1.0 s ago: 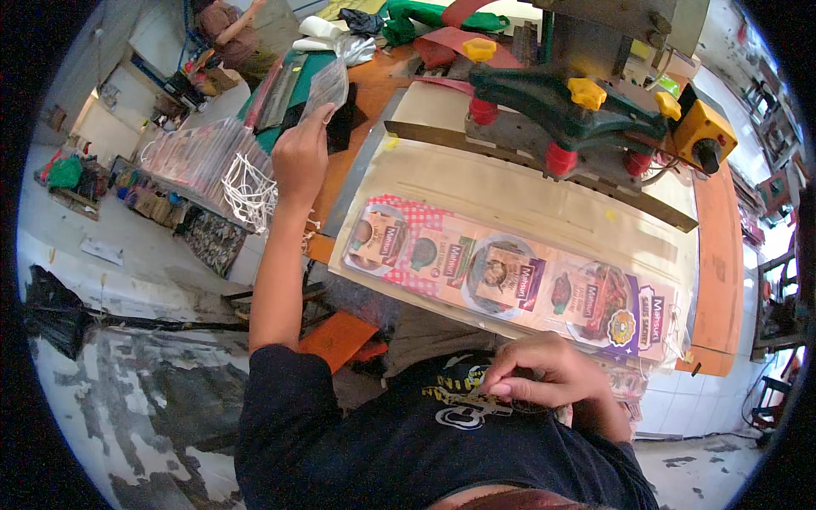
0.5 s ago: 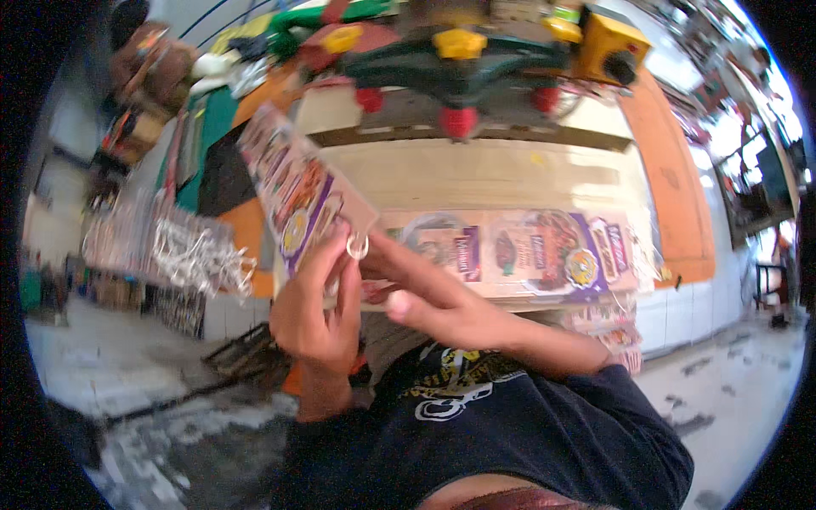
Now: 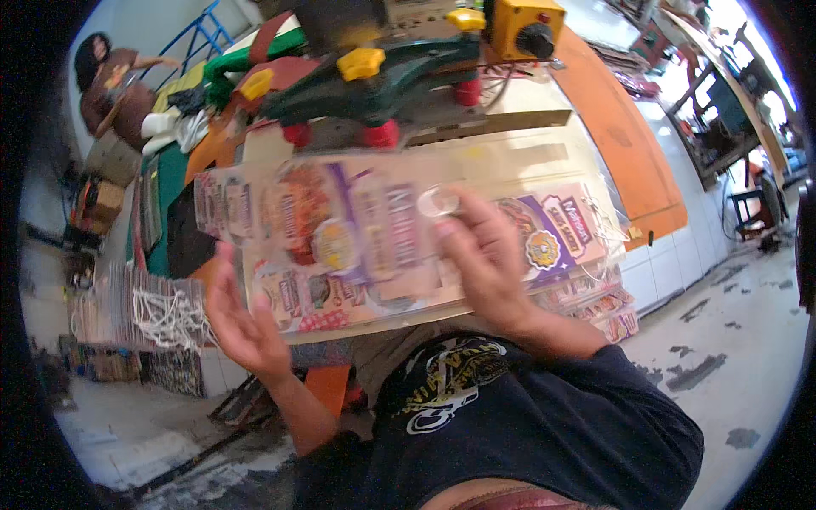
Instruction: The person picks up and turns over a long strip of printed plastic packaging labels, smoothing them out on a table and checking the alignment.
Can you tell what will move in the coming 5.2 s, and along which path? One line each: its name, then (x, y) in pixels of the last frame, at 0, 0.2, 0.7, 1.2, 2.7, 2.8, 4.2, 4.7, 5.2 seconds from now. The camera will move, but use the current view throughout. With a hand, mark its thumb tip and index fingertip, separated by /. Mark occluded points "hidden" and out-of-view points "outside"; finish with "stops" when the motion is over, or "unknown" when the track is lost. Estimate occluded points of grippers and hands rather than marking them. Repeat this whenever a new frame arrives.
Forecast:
long pink printed Mahsuri packaging strip: (287, 214) (344, 229) (435, 234) (412, 190) stops
left hand: (255, 294)/(222, 262) (180, 258)/(162, 253) (244, 259)/(246, 254) (263, 219)/(261, 207) (249, 225)/(248, 217) (249, 225)/(248, 218) (250, 224)/(251, 212) stops
right hand: (440, 229)/(432, 195) (608, 184)/(594, 156) (623, 175)/(614, 159) (570, 149)/(561, 142) (557, 158)/(551, 154) stops

